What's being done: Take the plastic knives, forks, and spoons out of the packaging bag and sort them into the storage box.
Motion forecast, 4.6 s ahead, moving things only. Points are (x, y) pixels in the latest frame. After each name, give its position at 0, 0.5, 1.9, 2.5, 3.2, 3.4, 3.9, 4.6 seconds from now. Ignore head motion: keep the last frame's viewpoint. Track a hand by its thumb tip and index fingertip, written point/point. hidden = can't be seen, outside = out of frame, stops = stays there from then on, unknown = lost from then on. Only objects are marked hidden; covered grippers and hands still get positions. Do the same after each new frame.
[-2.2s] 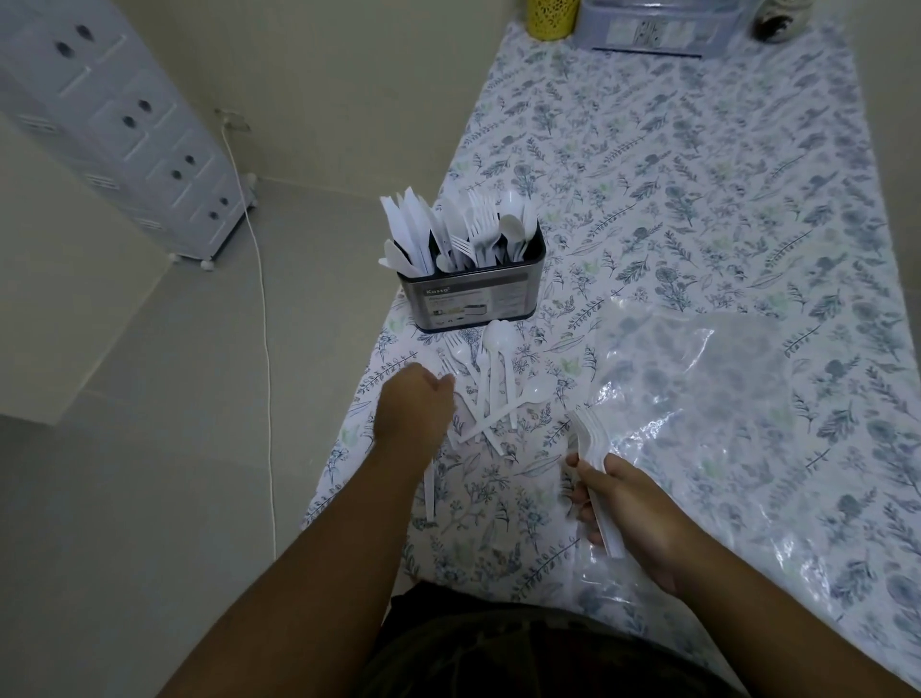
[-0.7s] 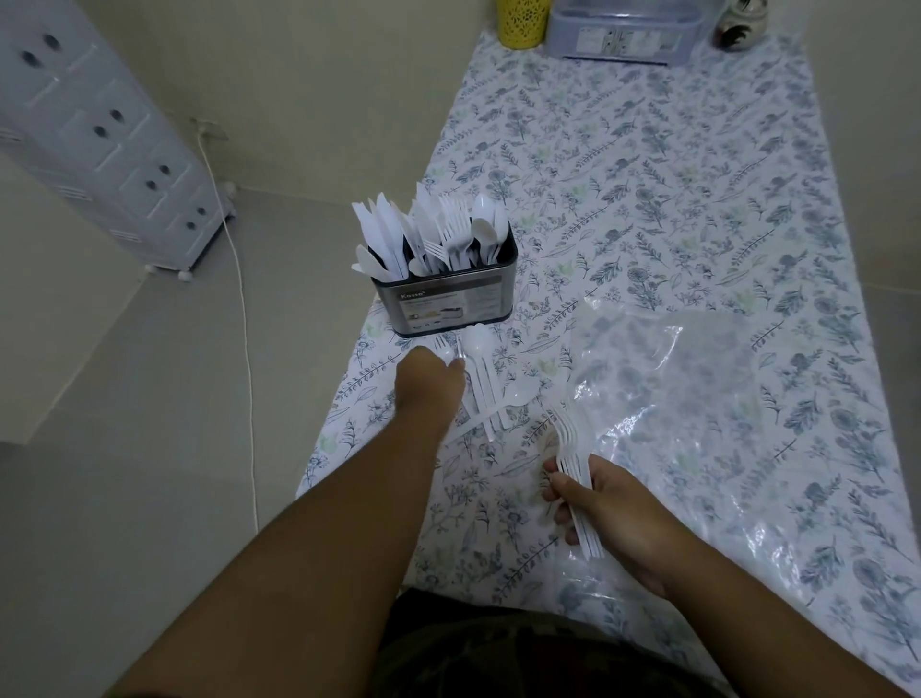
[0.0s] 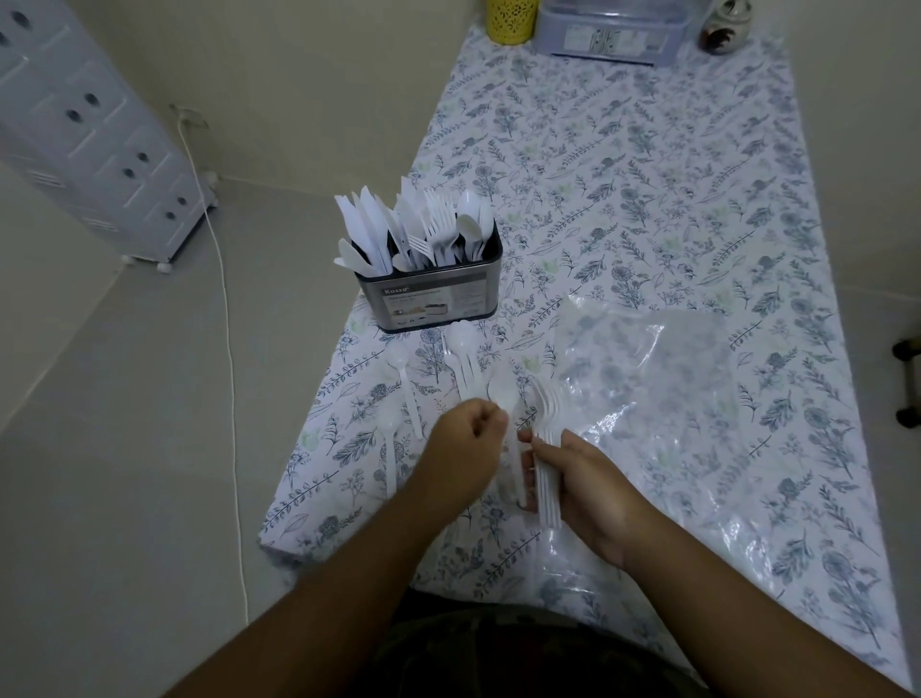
bunch of white plastic forks: (547, 453) (554, 465) (540, 446) (536, 455) (530, 440) (528, 437) (530, 464) (517, 395)
white plastic fork: (459, 377) (459, 377) (537, 448) hidden hidden hidden hidden hidden
left hand: (501, 411)/(506, 432) (462, 379)/(452, 385) (524, 435)/(526, 414) (519, 446)/(521, 423) (538, 443)/(518, 423) (536, 440)/(518, 415) (528, 448)/(517, 426) (508, 403)/(506, 373)
right hand: (529, 441)/(516, 440) (534, 460)/(523, 460) (533, 435)/(528, 461) (524, 454)/(513, 461) (520, 463)/(528, 485) (524, 455)/(516, 469) (531, 462)/(515, 473) (519, 412)/(501, 418)

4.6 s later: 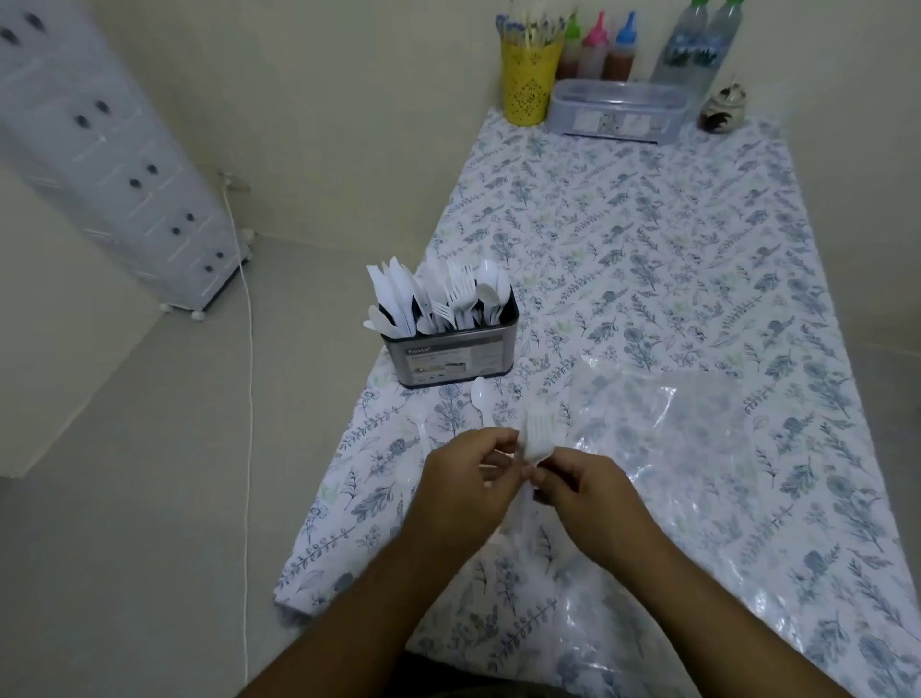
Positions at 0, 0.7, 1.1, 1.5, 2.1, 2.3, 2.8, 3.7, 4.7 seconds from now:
bunch of white plastic forks: (532, 453) (468, 274) (463, 299) stops
white plastic spoon: (407, 512) (407, 512) (407, 512) (407, 512) (479, 502) (524, 498) (559, 494) (582, 509) (582, 493)
white plastic spoon: (423, 435) (423, 435) (423, 435) (423, 435) (423, 435) (431, 451) (492, 482) hidden hidden
white plastic spoon: (508, 468) (508, 468) (508, 468) (508, 468) (508, 468) (508, 468) (508, 468) (577, 505) hidden
white plastic spoon: (486, 409) (486, 409) (486, 409) (486, 409) (486, 409) (486, 409) (486, 409) (486, 409) (569, 474)
left hand: (524, 462)/(522, 433) (451, 277)/(458, 252) (438, 303)/(444, 273) (397, 435)/(392, 440) (472, 497)/(468, 517) (434, 432)/(418, 447) (487, 451)/(478, 448) (583, 520)/(580, 516) (569, 501)/(565, 476)
right hand: (534, 471)/(517, 477) (477, 281)/(463, 289) (488, 297)/(490, 288) (507, 380)/(499, 378) (473, 483)/(471, 503) (515, 482)/(506, 506) (547, 474)/(544, 491) (571, 476)/(568, 506) (581, 485)/(564, 465)

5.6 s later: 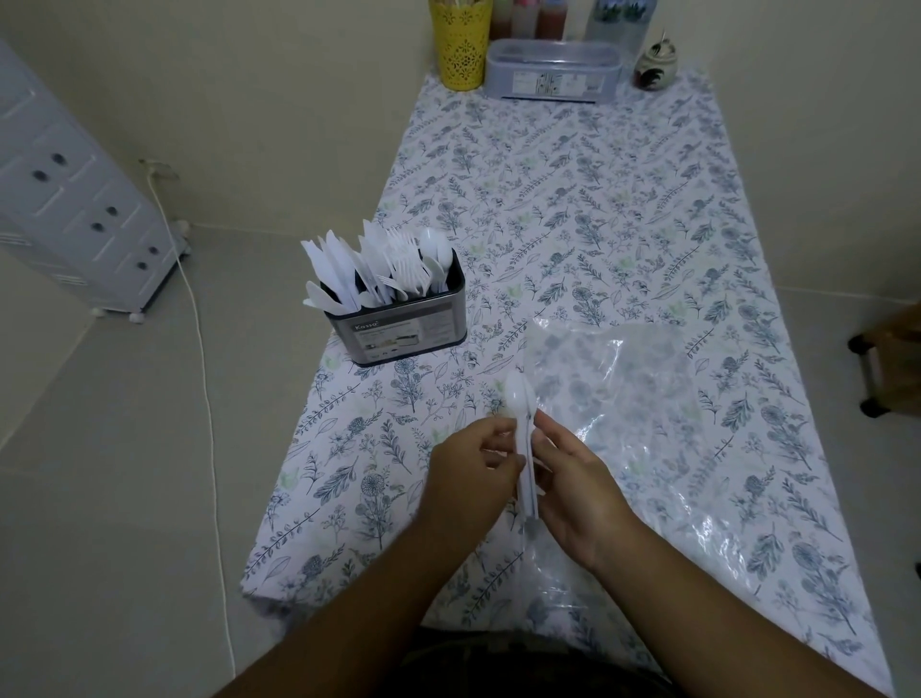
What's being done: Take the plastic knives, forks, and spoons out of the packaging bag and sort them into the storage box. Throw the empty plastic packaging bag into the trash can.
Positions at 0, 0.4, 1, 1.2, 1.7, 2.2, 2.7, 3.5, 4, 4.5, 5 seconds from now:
white plastic spoon: (525, 443) (522, 448) (519, 460) (516, 460) (516, 457) (513, 454) (495, 424) (440, 252) (433, 255) stops
clear plastic packaging bag: (625, 468) (625, 468) (625, 468) (625, 468) (625, 468) (625, 468) (625, 468) (625, 468) (625, 468) (600, 492) (608, 492)
left hand: (518, 454)/(521, 419) (513, 438)/(515, 428) (514, 448)/(513, 442) (511, 444)/(506, 439) (508, 447)/(504, 435) (511, 442)/(506, 424) (495, 420)/(493, 419) (435, 246)/(428, 245) (564, 440)/(557, 401) (583, 466)/(589, 368) (573, 459)/(601, 424)
right hand: (531, 435)/(522, 411) (522, 440)/(516, 417) (514, 440)/(500, 435) (518, 440)/(494, 445) (524, 441)/(498, 438) (511, 451)/(502, 434) (502, 431)/(497, 418) (451, 253)/(451, 243) (620, 414)/(611, 410) (609, 469)/(617, 388) (635, 463)/(624, 428)

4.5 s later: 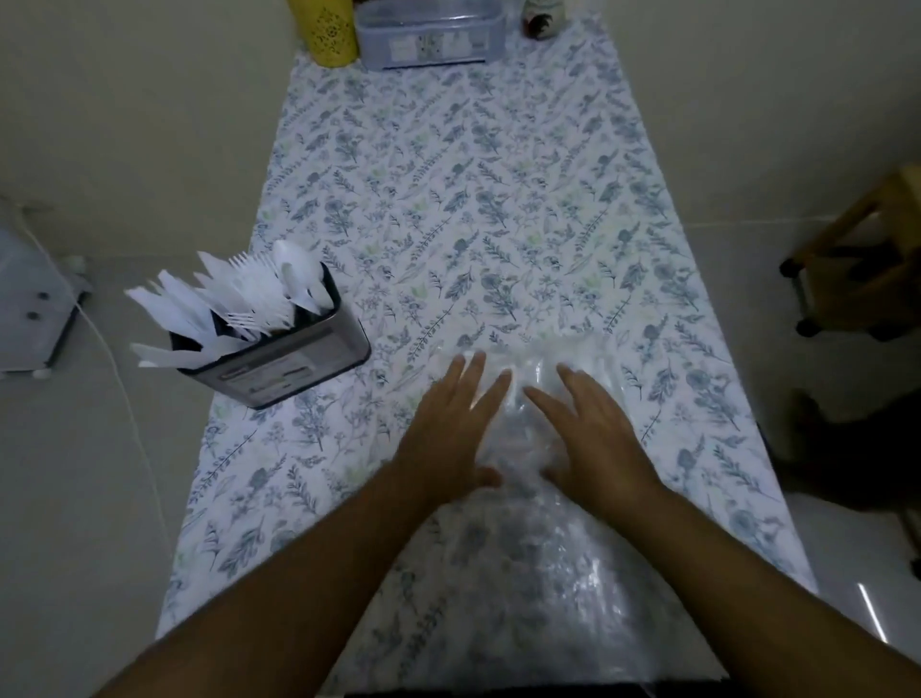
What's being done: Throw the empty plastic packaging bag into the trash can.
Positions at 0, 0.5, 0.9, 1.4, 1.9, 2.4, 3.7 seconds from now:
clear plastic packaging bag: (535, 496) (543, 494) (550, 490) (553, 545) (547, 562) (521, 556) outside
left hand: (509, 478)/(500, 370) (497, 474)/(521, 430) (459, 451)/(435, 432) (452, 467)/(452, 473) (451, 486)/(443, 486) (433, 477)/(434, 473) outside
right hand: (537, 476)/(532, 387) (563, 463)/(548, 426) (632, 466)/(649, 447) (673, 460)/(643, 486) (616, 509)/(621, 504) (606, 570)/(600, 520) outside

